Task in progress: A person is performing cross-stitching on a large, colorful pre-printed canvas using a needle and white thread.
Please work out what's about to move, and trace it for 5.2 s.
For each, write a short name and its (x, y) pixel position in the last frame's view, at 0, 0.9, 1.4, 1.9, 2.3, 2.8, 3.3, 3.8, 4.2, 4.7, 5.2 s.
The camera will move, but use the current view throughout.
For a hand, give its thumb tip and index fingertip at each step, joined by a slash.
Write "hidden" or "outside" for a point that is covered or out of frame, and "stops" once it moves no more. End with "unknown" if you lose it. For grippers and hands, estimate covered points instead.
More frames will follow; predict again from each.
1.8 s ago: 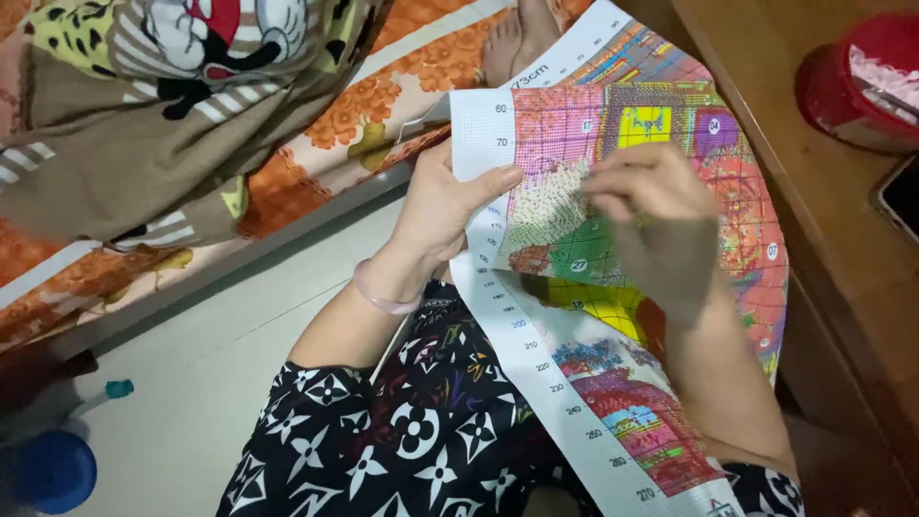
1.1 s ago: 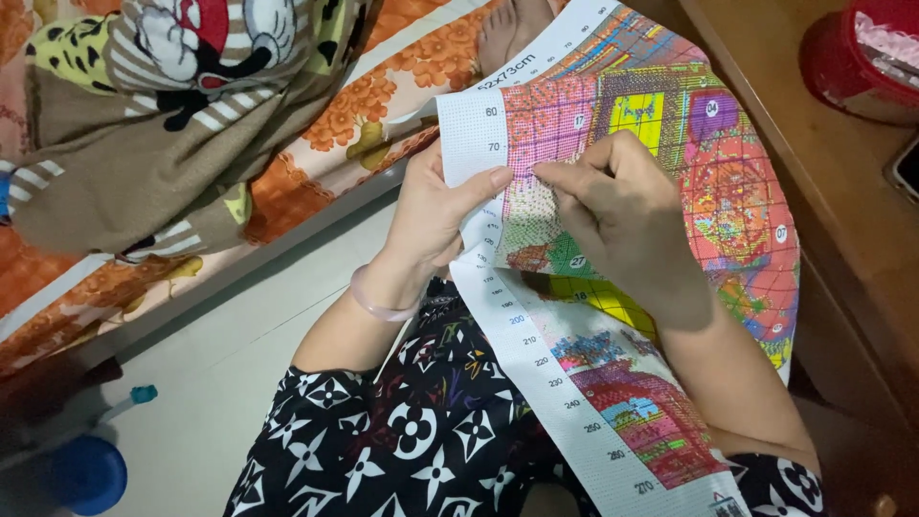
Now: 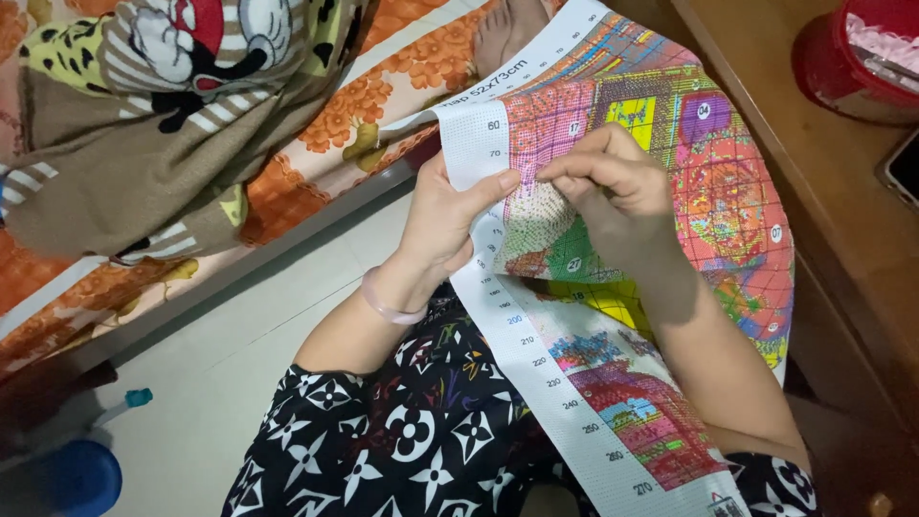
colorful printed cross-stitch canvas: (610, 276) (612, 275) (612, 274) (611, 274) (654, 239) (616, 256) (614, 257) (598, 274) (600, 277) (600, 279) (607, 268)
left hand: (527, 172)/(506, 147) (529, 171)/(510, 145) (530, 175)/(509, 148) (532, 175)/(511, 151) (523, 177)/(502, 154) (507, 174)/(497, 133) (497, 168)/(496, 126) (503, 180)/(499, 140) (505, 181)/(498, 139) (517, 182)/(508, 143) (532, 177)/(513, 151)
right hand: (561, 168)/(542, 175) (554, 172)/(542, 172) (557, 172)/(542, 175) (552, 174)/(540, 175) (520, 171)/(516, 177) unknown

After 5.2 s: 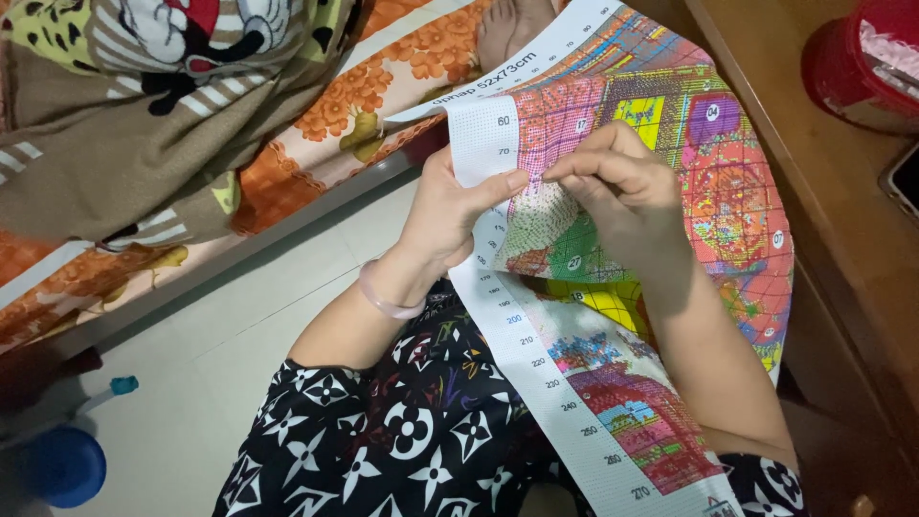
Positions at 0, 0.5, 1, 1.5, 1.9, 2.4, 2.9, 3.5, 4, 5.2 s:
colorful printed cross-stitch canvas: (612, 270) (602, 294) (618, 257) (619, 258) (605, 272) (601, 281) (603, 277) (609, 273) (600, 295) (625, 257)
white thread: hidden hidden (609, 179) (802, 311) (555, 200) hidden hidden hidden hidden (603, 226)
left hand: (539, 175)/(520, 148) (542, 176)/(523, 150) (509, 171)/(498, 135) (508, 170)/(499, 131) (517, 172)/(513, 128) (519, 173)/(512, 130) (538, 167)/(517, 142) (538, 171)/(519, 153) (543, 173)/(521, 155) (507, 164)/(502, 121)
right hand: (565, 170)/(549, 173) (546, 174)/(539, 174) (822, 209)/(744, 192) (917, 333)/outside (571, 183)/(561, 180) (562, 181)/(547, 171) (572, 160)/(547, 167) (566, 171)/(551, 172) (546, 170)/(527, 174) (644, 181)/(630, 179)

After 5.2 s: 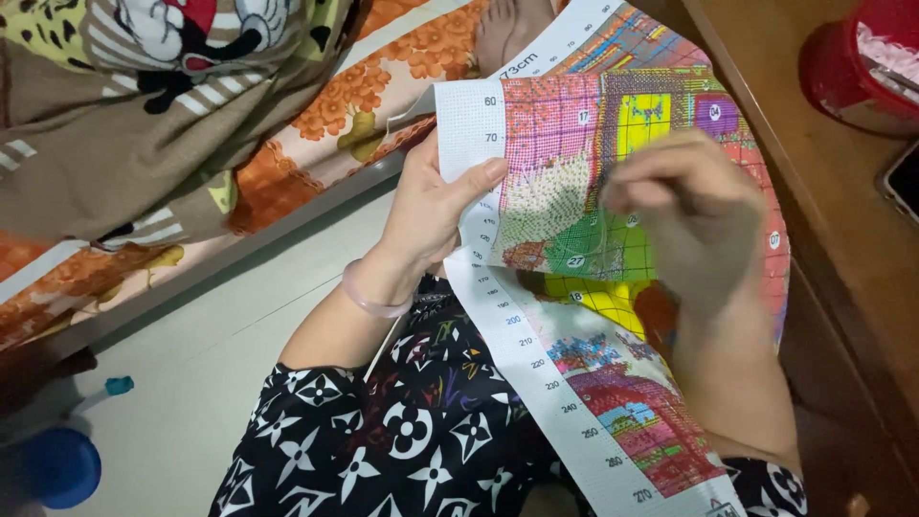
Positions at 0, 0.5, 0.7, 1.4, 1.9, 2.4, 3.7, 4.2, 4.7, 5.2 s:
colorful printed cross-stitch canvas: (620, 258) (602, 273) (602, 276) (595, 286) (589, 298) (651, 243) (647, 252) stops
sewing needle: hidden (545, 165) (540, 169) (532, 170) (528, 171) (525, 180) (513, 205) (517, 199) (521, 194) (522, 192)
left hand: (503, 165)/(498, 122) (502, 165)/(496, 121) (502, 165)/(496, 121) (502, 169)/(497, 122) (502, 172)/(495, 128) (502, 138)/(496, 120) (503, 167)/(498, 149) (508, 165)/(499, 146) stops
right hand: (640, 183)/(626, 181) (567, 171)/(558, 161) (566, 172)/(551, 164) (561, 179)/(538, 168) (558, 170)/(540, 168) (527, 194)/(523, 176) (515, 214)/(518, 209) (519, 203)/(522, 200) stops

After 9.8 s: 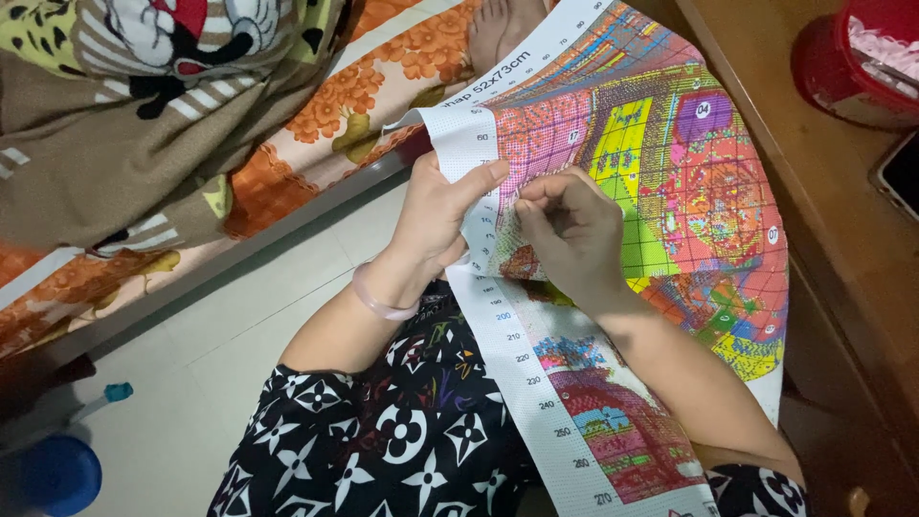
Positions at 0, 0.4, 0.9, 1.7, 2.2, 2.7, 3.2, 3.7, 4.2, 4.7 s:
left hand: (510, 163)/(500, 155) (511, 165)/(499, 157) (510, 162)/(500, 150) (505, 167)/(493, 156) (516, 160)/(501, 154) (516, 160)/(500, 159) (516, 162)/(503, 157) (519, 167)/(502, 167) (515, 170)/(499, 169) (526, 176)/(510, 167)
right hand: (520, 197)/(522, 194) (518, 204)/(520, 199) (522, 203)/(522, 197) (522, 205)/(523, 197) (528, 200)/(528, 192) (527, 202)/(528, 192) (527, 201)/(528, 191) (523, 202)/(531, 195) (526, 210)/(528, 200) (529, 196)/(538, 174)

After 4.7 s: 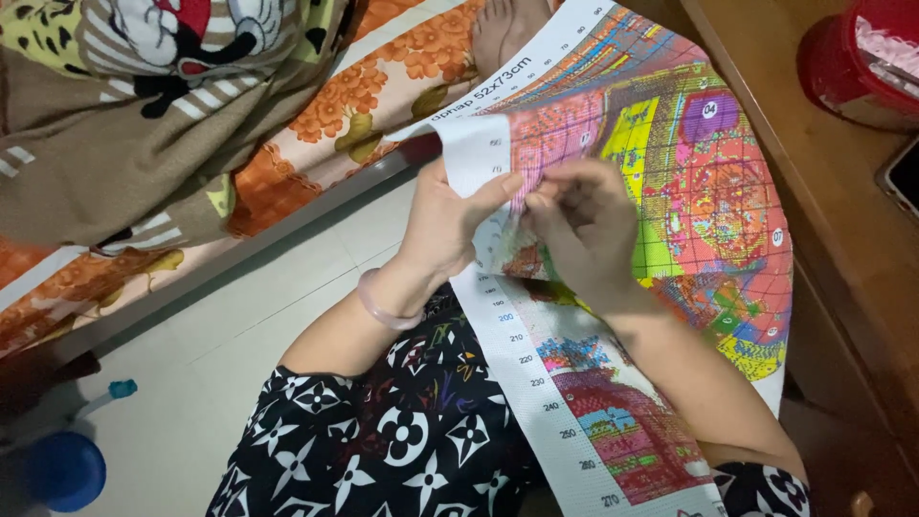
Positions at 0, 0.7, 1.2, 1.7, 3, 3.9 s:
colorful printed cross-stitch canvas: (646, 256) (612, 255) (609, 255) (611, 257) (598, 288) (603, 273)
white thread: hidden (572, 126) (648, 113) (711, 102) hidden hidden
left hand: (528, 178)/(512, 168) (507, 164)/(494, 118) (506, 164)/(491, 133) (504, 163)/(495, 126) (505, 167)/(500, 137) (506, 169)/(495, 134)
right hand: (531, 197)/(540, 175) outside unknown

